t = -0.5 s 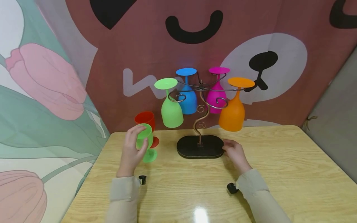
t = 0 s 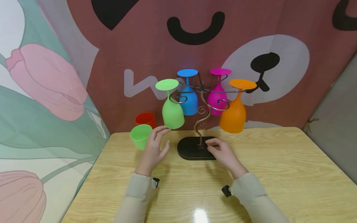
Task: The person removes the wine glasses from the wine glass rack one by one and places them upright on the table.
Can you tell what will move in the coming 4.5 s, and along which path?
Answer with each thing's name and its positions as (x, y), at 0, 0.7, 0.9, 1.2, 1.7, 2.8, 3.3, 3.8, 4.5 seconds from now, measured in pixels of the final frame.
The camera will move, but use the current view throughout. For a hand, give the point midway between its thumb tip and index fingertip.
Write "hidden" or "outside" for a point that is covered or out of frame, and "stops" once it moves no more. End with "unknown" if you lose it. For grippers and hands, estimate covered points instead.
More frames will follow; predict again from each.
green plastic wine glass: (172, 110) (172, 110) (172, 110) (172, 110) (173, 111) (173, 109) (177, 109) (181, 111) (177, 115)
left hand: (170, 136) (168, 118) (167, 116) (166, 115) (168, 116) (169, 115) (173, 114) (176, 116) (172, 122)
right hand: (209, 144) (190, 120) (187, 115) (185, 111) (184, 114) (184, 113) (188, 113) (192, 116) (190, 120)

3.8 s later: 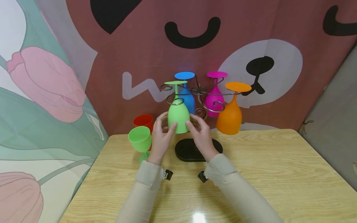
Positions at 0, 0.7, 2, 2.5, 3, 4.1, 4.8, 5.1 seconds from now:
green plastic wine glass: (178, 112) (175, 116) (177, 128) (181, 131) (186, 136) (190, 150) (191, 148) (188, 144)
left hand: (173, 118) (170, 123) (173, 131) (178, 133) (184, 138) (185, 147) (183, 147) (182, 147)
right hand: (189, 118) (187, 121) (190, 131) (194, 133) (199, 133) (198, 142) (206, 135) (210, 139)

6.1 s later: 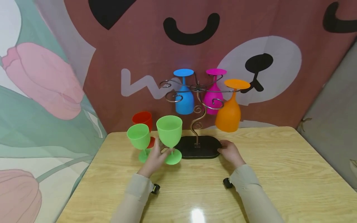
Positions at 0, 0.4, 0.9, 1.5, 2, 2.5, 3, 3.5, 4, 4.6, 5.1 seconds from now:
green plastic wine glass: (170, 138) (163, 145) (144, 152) (133, 156) (132, 159) stops
left hand: (172, 143) (163, 149) (147, 155) (138, 159) (140, 165) (140, 167) (140, 168) (141, 168) (139, 167) (123, 156) (109, 141)

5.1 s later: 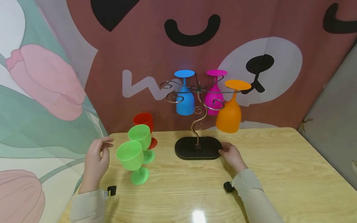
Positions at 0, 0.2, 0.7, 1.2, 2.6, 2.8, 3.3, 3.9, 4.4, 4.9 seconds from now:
left hand: (110, 142) (122, 137) (170, 138) (206, 134) (223, 121) stops
right hand: (222, 147) (222, 147) (231, 139) (245, 119) (241, 118) stops

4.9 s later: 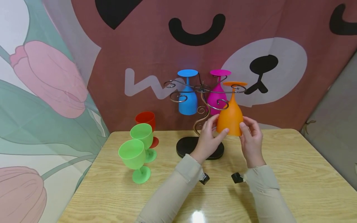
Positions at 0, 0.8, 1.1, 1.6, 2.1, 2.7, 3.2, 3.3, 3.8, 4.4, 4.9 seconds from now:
orange plastic wine glass: (231, 115) (232, 124) (234, 126) (234, 130) (234, 136) (234, 138) (229, 135) (228, 135) (227, 136) (226, 138) (229, 138)
left hand: (225, 122) (224, 126) (225, 128) (224, 130) (225, 135) (224, 136) (222, 135) (220, 134) (219, 135) (219, 137) (212, 139)
right hand: (243, 120) (243, 123) (244, 124) (244, 125) (243, 125) (242, 129) (239, 129) (239, 130) (232, 135) stops

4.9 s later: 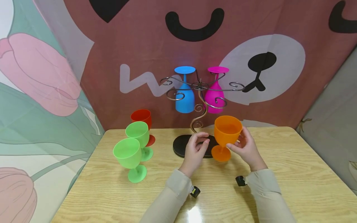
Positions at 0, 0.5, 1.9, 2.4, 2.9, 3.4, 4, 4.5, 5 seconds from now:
orange plastic wine glass: (226, 136) (231, 134) (256, 123) (257, 124) (256, 126) stops
left hand: (210, 138) (181, 137) (177, 144) (177, 145) (177, 144) (177, 144) (177, 145) (174, 142) (182, 134)
right hand: (231, 134) (235, 131) (262, 120) (262, 122) (261, 124) (263, 125) (265, 124) (275, 122) (258, 119)

